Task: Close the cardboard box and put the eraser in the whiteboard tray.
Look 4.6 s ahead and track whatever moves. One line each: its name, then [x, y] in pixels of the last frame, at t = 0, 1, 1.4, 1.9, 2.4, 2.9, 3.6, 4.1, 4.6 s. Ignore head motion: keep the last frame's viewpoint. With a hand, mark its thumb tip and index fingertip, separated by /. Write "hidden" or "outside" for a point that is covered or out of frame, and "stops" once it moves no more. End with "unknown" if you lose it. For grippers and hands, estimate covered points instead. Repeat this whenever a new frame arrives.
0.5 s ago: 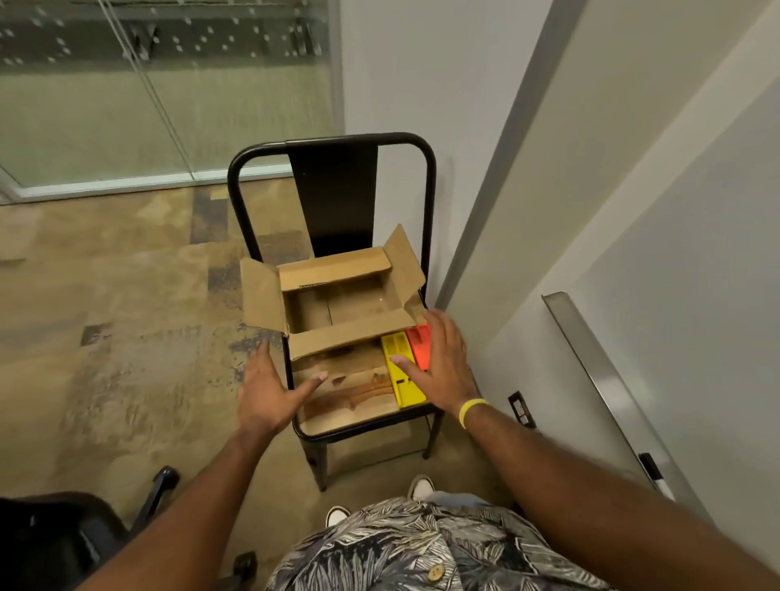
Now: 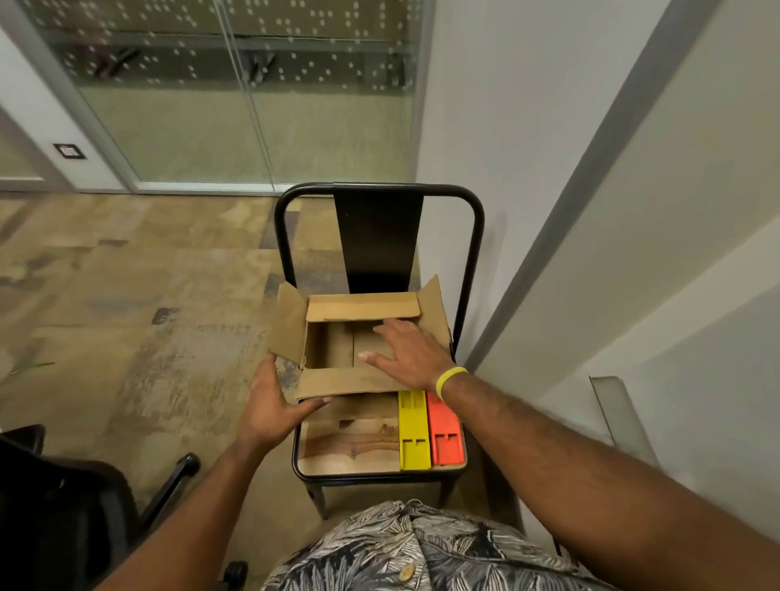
brown cardboard box: [361, 342] [364, 330] [369, 329] [361, 323] [361, 336] [363, 334] [370, 334] [361, 339] [361, 339]
left hand: [332, 398]/[294, 352] [337, 350]/[339, 318] [335, 343]/[340, 297] [343, 332]/[336, 286] [305, 303]/[294, 273] [360, 367]/[343, 314] [392, 386]/[372, 324] [423, 444]/[410, 391] [432, 432]/[406, 394]
right hand: [363, 352]/[377, 329] [365, 306]/[386, 267] [397, 308]/[438, 278] [366, 364]/[390, 325] [372, 340]/[389, 292] [363, 356]/[389, 309] [392, 379]/[426, 325] [426, 435]/[460, 382] [435, 438]/[443, 394]

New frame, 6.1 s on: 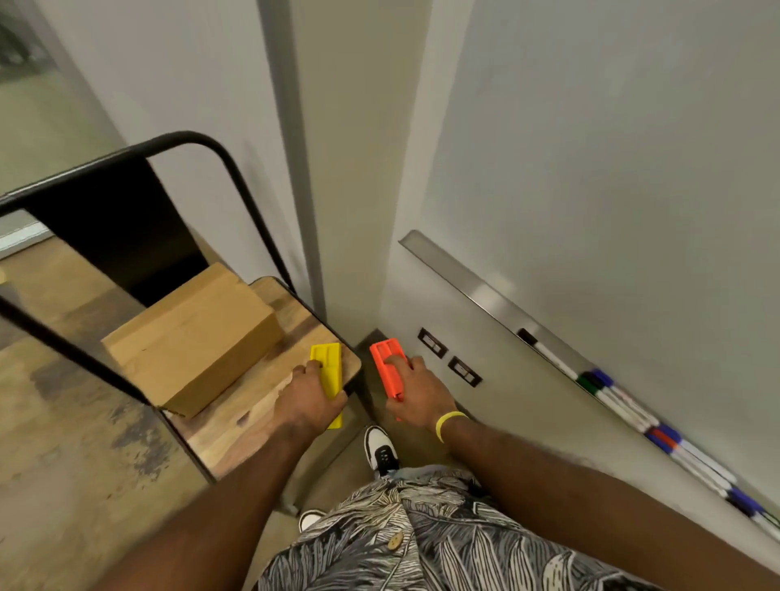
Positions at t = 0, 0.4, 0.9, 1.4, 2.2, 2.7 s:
yellow whiteboard eraser: [328, 380] [381, 368] [421, 355] [430, 348] [470, 286] [449, 252]
red whiteboard eraser: [391, 368] [464, 357] [515, 291] [508, 287] [520, 275] [520, 275]
left hand: [348, 392]/[319, 367] [397, 379]/[374, 346] [437, 366]/[412, 334] [444, 366]/[419, 321] [443, 321]/[447, 277] [398, 319]/[396, 278]
right hand: [390, 402]/[391, 359] [460, 386]/[462, 343] [512, 313]/[514, 289] [496, 314]/[502, 290] [477, 309]/[488, 284] [451, 268]/[461, 257]

